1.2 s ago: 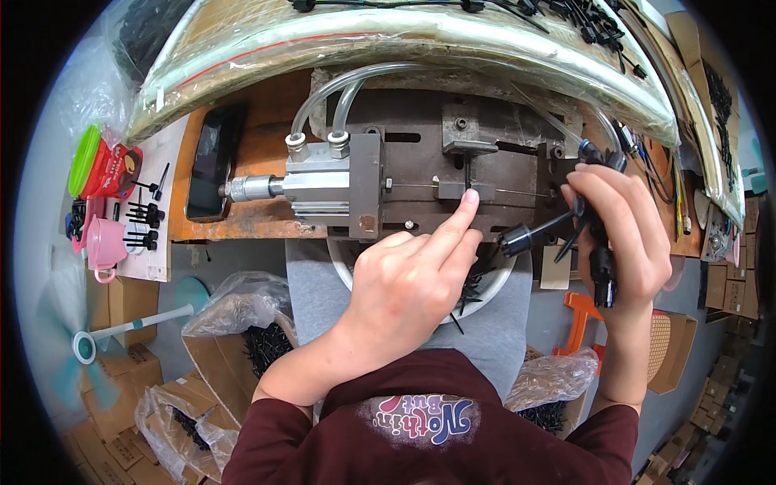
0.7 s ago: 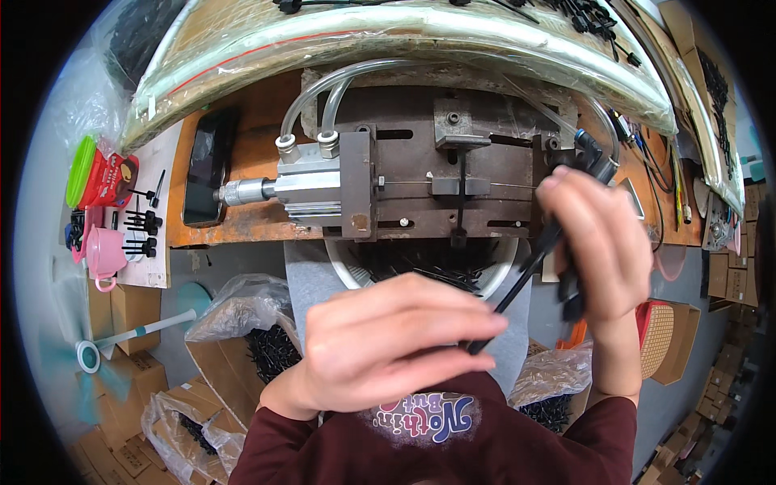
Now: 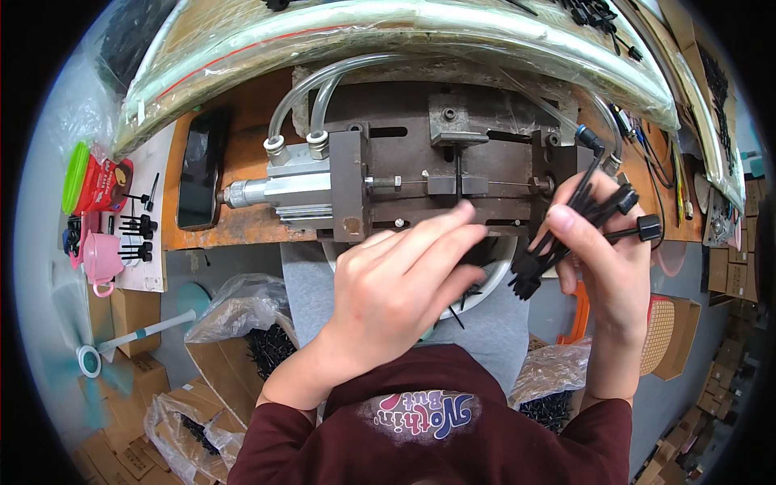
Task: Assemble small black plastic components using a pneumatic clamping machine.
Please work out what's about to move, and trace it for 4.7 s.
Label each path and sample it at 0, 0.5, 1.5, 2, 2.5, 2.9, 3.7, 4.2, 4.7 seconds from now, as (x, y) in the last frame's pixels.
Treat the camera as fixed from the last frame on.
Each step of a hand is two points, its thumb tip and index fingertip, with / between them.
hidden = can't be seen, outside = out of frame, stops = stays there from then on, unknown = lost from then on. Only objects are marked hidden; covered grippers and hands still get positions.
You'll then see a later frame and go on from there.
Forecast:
bunch of black plastic stems: (582, 228) (587, 242) (606, 228) (610, 249) (575, 240) (551, 247) (618, 279) (520, 308) (536, 319)
black plastic stem with cap: hidden hidden hidden hidden hidden (514, 268) (459, 199) (457, 217) hidden
black plastic stem with cap: hidden hidden hidden hidden hidden hidden hidden (512, 231) (484, 236)
left hand: (473, 276)/(479, 241) (449, 273)/(458, 249) (456, 286)/(466, 259) (474, 285)/(478, 245) (484, 321)/(469, 231) (488, 321)/(487, 256) (460, 262)/(461, 235) (513, 340)/(514, 278) (484, 310)/(490, 257)
right hand: (547, 211)/(553, 217) (573, 216)/(579, 222) (600, 207)/(597, 197) (563, 240)/(576, 221) (548, 238)/(545, 228) (550, 250)/(528, 250) (588, 246)/(611, 231) (491, 265)/(508, 227) (517, 266)/(529, 238)

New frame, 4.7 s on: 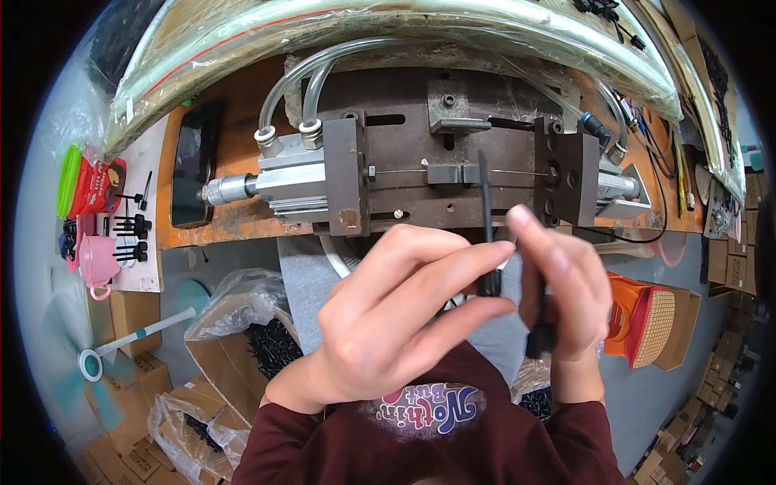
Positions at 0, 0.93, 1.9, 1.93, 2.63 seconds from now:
bunch of black plastic stems: (541, 313) (537, 305) (655, 262) (651, 260) (456, 185)
black plastic stem with cap: (487, 228) (457, 187) hidden hidden hidden
left hand: (487, 304)/(493, 250) (499, 363)/(522, 309) (453, 255)/(459, 228) (452, 256)/(458, 228) outside
right hand: (521, 258)/(534, 229) (524, 259)/(525, 223) (704, 334)/(639, 170) (702, 320)/(635, 165) (462, 245)/(465, 228)

